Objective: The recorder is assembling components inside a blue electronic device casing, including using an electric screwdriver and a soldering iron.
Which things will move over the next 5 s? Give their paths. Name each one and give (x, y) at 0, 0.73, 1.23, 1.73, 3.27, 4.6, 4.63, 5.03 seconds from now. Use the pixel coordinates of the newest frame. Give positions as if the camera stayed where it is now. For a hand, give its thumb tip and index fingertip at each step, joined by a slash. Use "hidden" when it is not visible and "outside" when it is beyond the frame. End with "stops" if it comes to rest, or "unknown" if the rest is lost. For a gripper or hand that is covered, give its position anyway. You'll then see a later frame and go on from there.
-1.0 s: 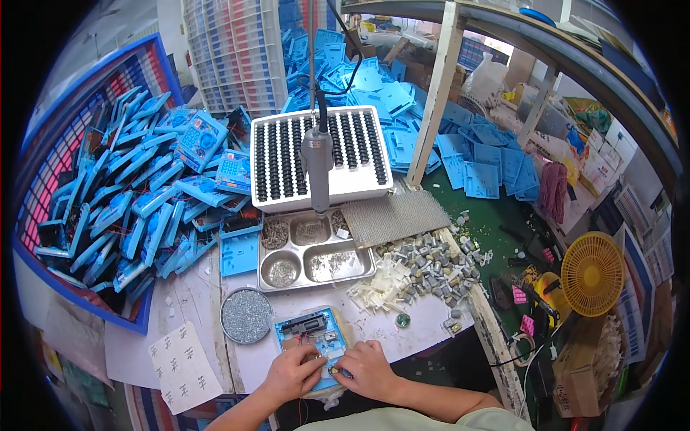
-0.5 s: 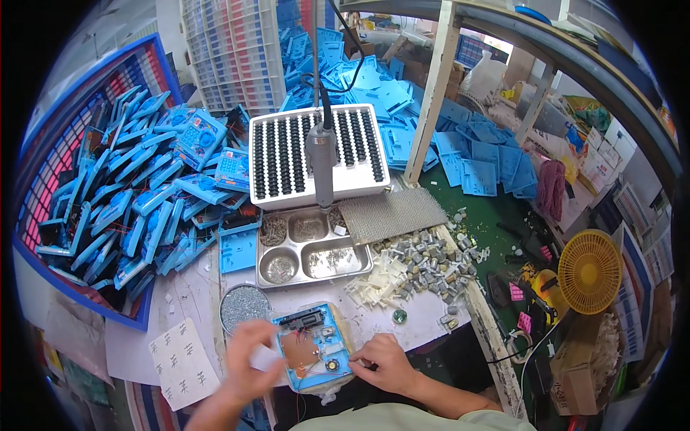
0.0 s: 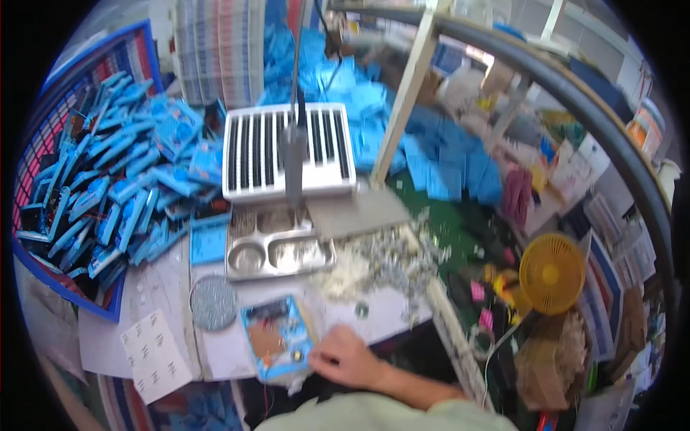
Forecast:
right hand: (312, 362)/(314, 357) (326, 346)/(328, 342) (318, 326)/(319, 323) (294, 325)/(308, 321) (298, 321)/(305, 321) stops

